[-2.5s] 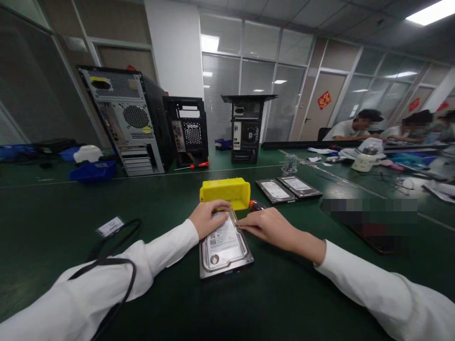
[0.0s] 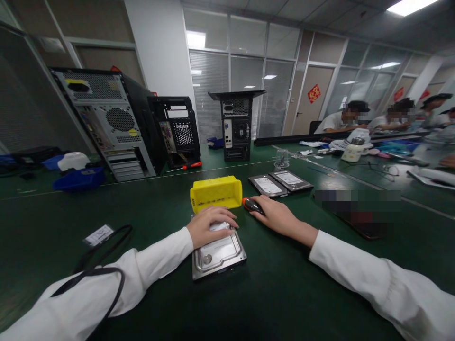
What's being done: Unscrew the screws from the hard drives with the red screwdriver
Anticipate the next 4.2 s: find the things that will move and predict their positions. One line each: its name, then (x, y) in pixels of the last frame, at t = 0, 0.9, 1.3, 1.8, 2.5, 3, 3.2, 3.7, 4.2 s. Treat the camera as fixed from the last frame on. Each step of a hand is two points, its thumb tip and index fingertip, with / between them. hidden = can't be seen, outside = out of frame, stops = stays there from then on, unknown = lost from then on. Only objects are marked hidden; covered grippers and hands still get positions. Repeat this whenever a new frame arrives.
red and black screwdriver: (256, 207) (249, 166) (249, 166) (248, 168) (246, 170) (240, 171) (239, 171) (237, 170) (235, 172)
right hand: (252, 211)/(251, 200) (234, 153)/(239, 154) (230, 157)/(238, 159) (228, 159)/(236, 160) (228, 159)/(237, 161) (226, 160)/(233, 159) stops

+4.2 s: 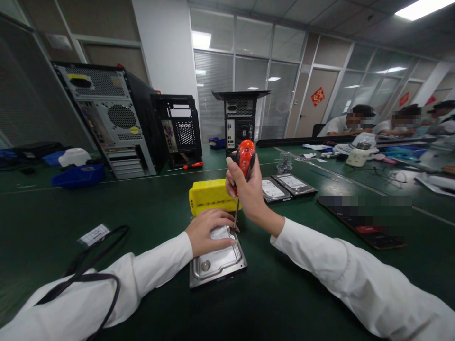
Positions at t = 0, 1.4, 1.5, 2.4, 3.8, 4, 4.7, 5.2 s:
red and black screwdriver: (242, 175) (238, 178) (236, 178) (236, 180) (234, 182) (235, 180) (241, 182) (241, 182)
right hand: (229, 163)/(237, 161) (238, 160)/(233, 157) (231, 162)/(233, 157) (224, 158)/(236, 155) (221, 155)/(234, 154) (236, 142)/(226, 149) (241, 143)/(241, 154) (242, 143)/(241, 153)

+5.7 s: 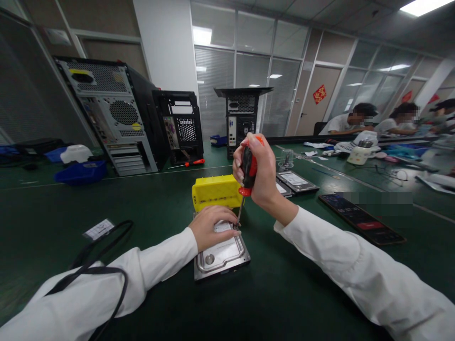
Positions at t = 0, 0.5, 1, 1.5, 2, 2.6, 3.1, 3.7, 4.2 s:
red and black screwdriver: (248, 175) (248, 177) (249, 176) (247, 175) (243, 176) (244, 173) (241, 165) (247, 165) (247, 166)
right hand: (250, 137)/(247, 148) (250, 137)/(248, 149) (250, 138)/(246, 146) (248, 138)/(242, 147) (234, 139)/(240, 146) (236, 139)/(245, 145) (245, 131)/(236, 142) (254, 128)/(244, 143) (261, 123)/(244, 143)

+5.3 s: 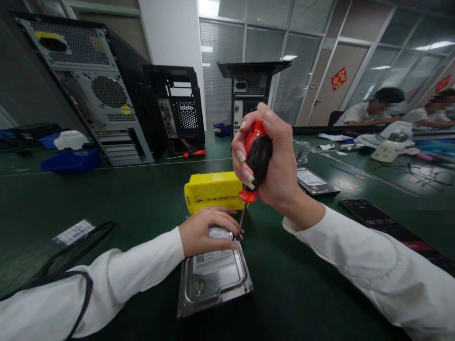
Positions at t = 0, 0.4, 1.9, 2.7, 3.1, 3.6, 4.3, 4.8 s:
red and black screwdriver: (254, 173) (251, 176) (242, 177) stops
left hand: (236, 250)/(240, 240) (239, 242)/(242, 240) (239, 241)/(242, 241) (237, 239)/(248, 236) (239, 239)/(246, 236) (238, 239)/(245, 234) (242, 245)/(246, 233) (238, 251)/(248, 222)
right hand: (285, 90)/(247, 133) (280, 92)/(246, 135) (258, 112)/(236, 134) (262, 111)/(232, 133) (248, 116)/(229, 132) (235, 122)/(234, 142) (237, 120)/(238, 137) (250, 114)/(226, 128)

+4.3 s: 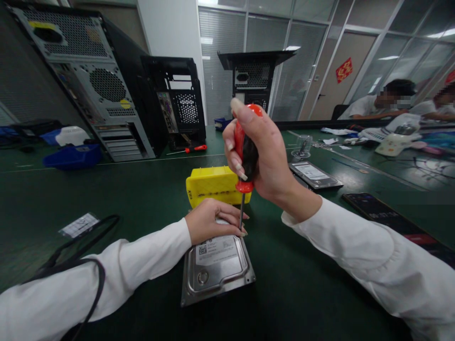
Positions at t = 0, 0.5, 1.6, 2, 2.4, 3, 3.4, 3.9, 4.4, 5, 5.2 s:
left hand: (245, 237)/(248, 226) (241, 243)/(250, 215) (241, 244)/(252, 226) (243, 246)/(252, 228) (243, 248)/(250, 233) (245, 246)/(250, 235) stops
right hand: (240, 105)/(240, 126) (253, 100)/(228, 115) (240, 110)/(242, 124) (253, 99)/(222, 115) (236, 118)/(238, 121) (244, 108)/(243, 126) (260, 95)/(233, 124) (249, 95)/(236, 124) (261, 94)/(234, 123) (273, 89)/(233, 125) (274, 86)/(230, 130)

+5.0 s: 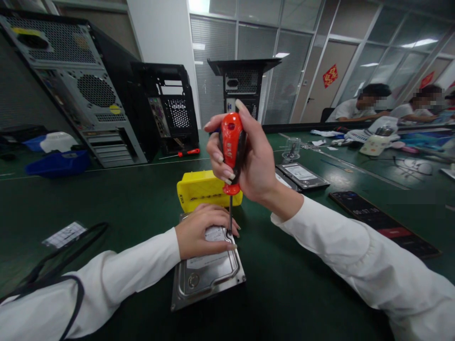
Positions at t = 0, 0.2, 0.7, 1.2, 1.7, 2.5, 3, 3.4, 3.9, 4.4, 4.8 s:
red and black screwdriver: (232, 172) (231, 174) (230, 173) (222, 178) (223, 175) (228, 172) (229, 173) (221, 181) stops
right hand: (249, 100)/(214, 133) (248, 98)/(212, 137) (236, 104)/(213, 130) (221, 118)/(207, 135) (230, 110)/(196, 124) (235, 109)/(206, 119) (226, 115)/(222, 125) (226, 105)/(192, 129) (220, 115)/(210, 131) (218, 113)/(202, 126) (214, 116)/(199, 127)

